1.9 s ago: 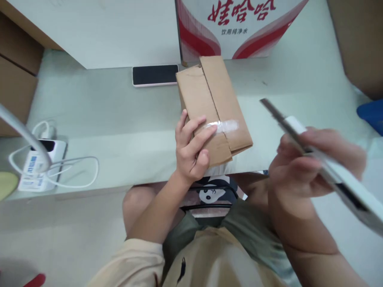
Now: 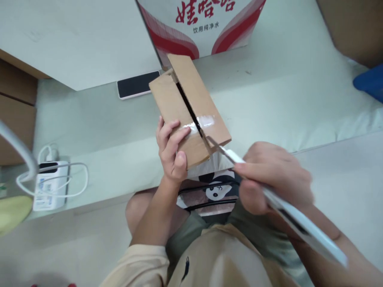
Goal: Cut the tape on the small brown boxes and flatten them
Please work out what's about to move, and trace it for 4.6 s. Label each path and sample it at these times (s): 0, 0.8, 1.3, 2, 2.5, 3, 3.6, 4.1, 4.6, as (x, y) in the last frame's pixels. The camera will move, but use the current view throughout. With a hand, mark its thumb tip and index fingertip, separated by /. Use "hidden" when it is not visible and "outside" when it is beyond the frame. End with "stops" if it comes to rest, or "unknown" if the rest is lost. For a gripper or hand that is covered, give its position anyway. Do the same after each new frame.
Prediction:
white utility knife: (278, 206) (237, 109) (240, 105) stops
small brown cardboard box: (190, 110) (185, 102) (187, 101) (199, 108) (195, 125) (170, 110) (268, 76) outside hidden
left hand: (181, 154)/(191, 129) (134, 131)/(144, 119) (143, 128)/(139, 116) (148, 125)/(148, 127) unknown
right hand: (234, 171)/(220, 162) (234, 126)/(234, 114) (217, 127)/(219, 108) (257, 106)/(248, 119) (264, 110)/(255, 121) (251, 103)/(245, 109) (307, 125)/(310, 135) (325, 24)/(334, 23) (202, 97)/(198, 96)

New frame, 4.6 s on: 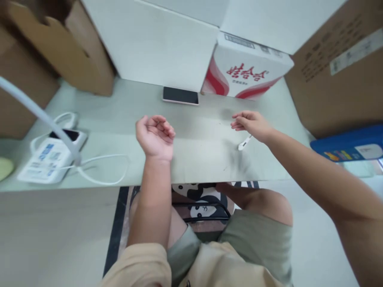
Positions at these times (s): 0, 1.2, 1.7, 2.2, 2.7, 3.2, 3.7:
small brown cardboard box: (72, 49) (163, 109) (237, 130) (223, 134) (224, 136) (224, 114) (234, 131)
left hand: (142, 111)/(159, 121) (77, 130)/(73, 128) (194, 132)/(204, 117) (202, 116)/(194, 108) (196, 117)/(199, 112) (181, 113)/(184, 114) (218, 139)/(207, 158)
right hand: (235, 120)/(233, 118) (198, 108)/(197, 113) (257, 140)/(254, 126) (259, 141)/(256, 133) (266, 143)/(262, 130) (256, 158)/(259, 132) (259, 156)/(257, 139)

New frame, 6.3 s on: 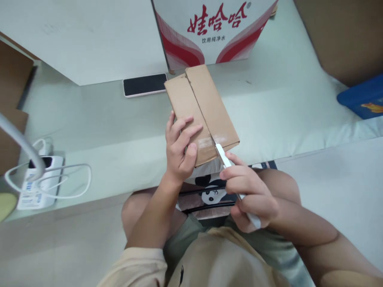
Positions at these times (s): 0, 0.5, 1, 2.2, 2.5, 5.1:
white utility knife: (235, 180) (236, 196) (281, 139) (235, 123) stops
small brown cardboard box: (202, 114) (204, 116) (200, 112) (188, 105) (196, 106) (184, 115)
left hand: (194, 145)/(202, 128) (193, 145)/(202, 127) (190, 146)/(199, 126) (176, 134)/(172, 119) (179, 140)/(177, 126) unknown
right hand: (230, 206)/(241, 214) (225, 217)/(240, 231) (246, 156)/(251, 160) (224, 142)/(229, 115) (224, 137)/(233, 114) (242, 127)/(237, 133)

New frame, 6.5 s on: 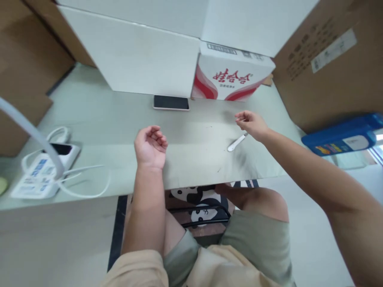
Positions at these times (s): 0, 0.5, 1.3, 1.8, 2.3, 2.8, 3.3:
small brown cardboard box: (21, 112) (21, 112) outside (214, 136) (205, 155) (201, 157) (202, 158)
left hand: (151, 126)/(155, 129) (88, 141)/(88, 144) (74, 151)/(70, 157) (128, 122)/(136, 125) (176, 112)/(178, 117) (162, 121)/(188, 125) (197, 134)/(191, 128)
right hand: (236, 125)/(236, 118) (116, 115)/(101, 111) outside (246, 181)/(241, 166) (237, 167)/(236, 162) (232, 164)/(233, 151) (228, 178)/(218, 161)

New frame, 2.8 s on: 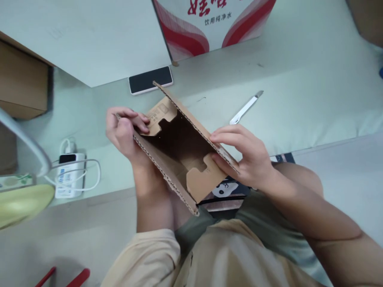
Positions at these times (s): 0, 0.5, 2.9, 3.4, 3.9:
small brown cardboard box: (183, 147) (185, 148) (164, 80) (211, 99) (206, 105)
left hand: (111, 118)/(133, 117) (157, 124)/(155, 115) unknown
right hand: (212, 158)/(205, 142) (213, 173)/(193, 156) (213, 152)/(221, 115) (238, 138)/(229, 102) (233, 136)/(217, 116)

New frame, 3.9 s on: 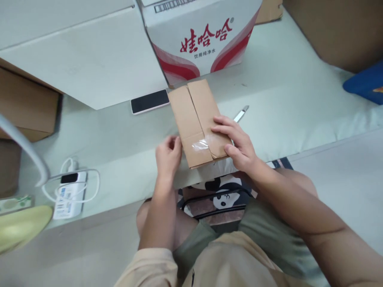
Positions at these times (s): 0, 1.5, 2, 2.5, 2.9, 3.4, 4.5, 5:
white utility knife: (239, 116) (287, 147) (266, 158) (244, 169) (226, 178) (231, 186) (267, 131) (254, 115)
small brown cardboard box: (199, 122) (200, 124) (199, 124) (199, 124) (200, 124) (199, 121) (199, 123) (189, 124)
right hand: (223, 147)/(209, 131) (268, 139)/(260, 120) unknown

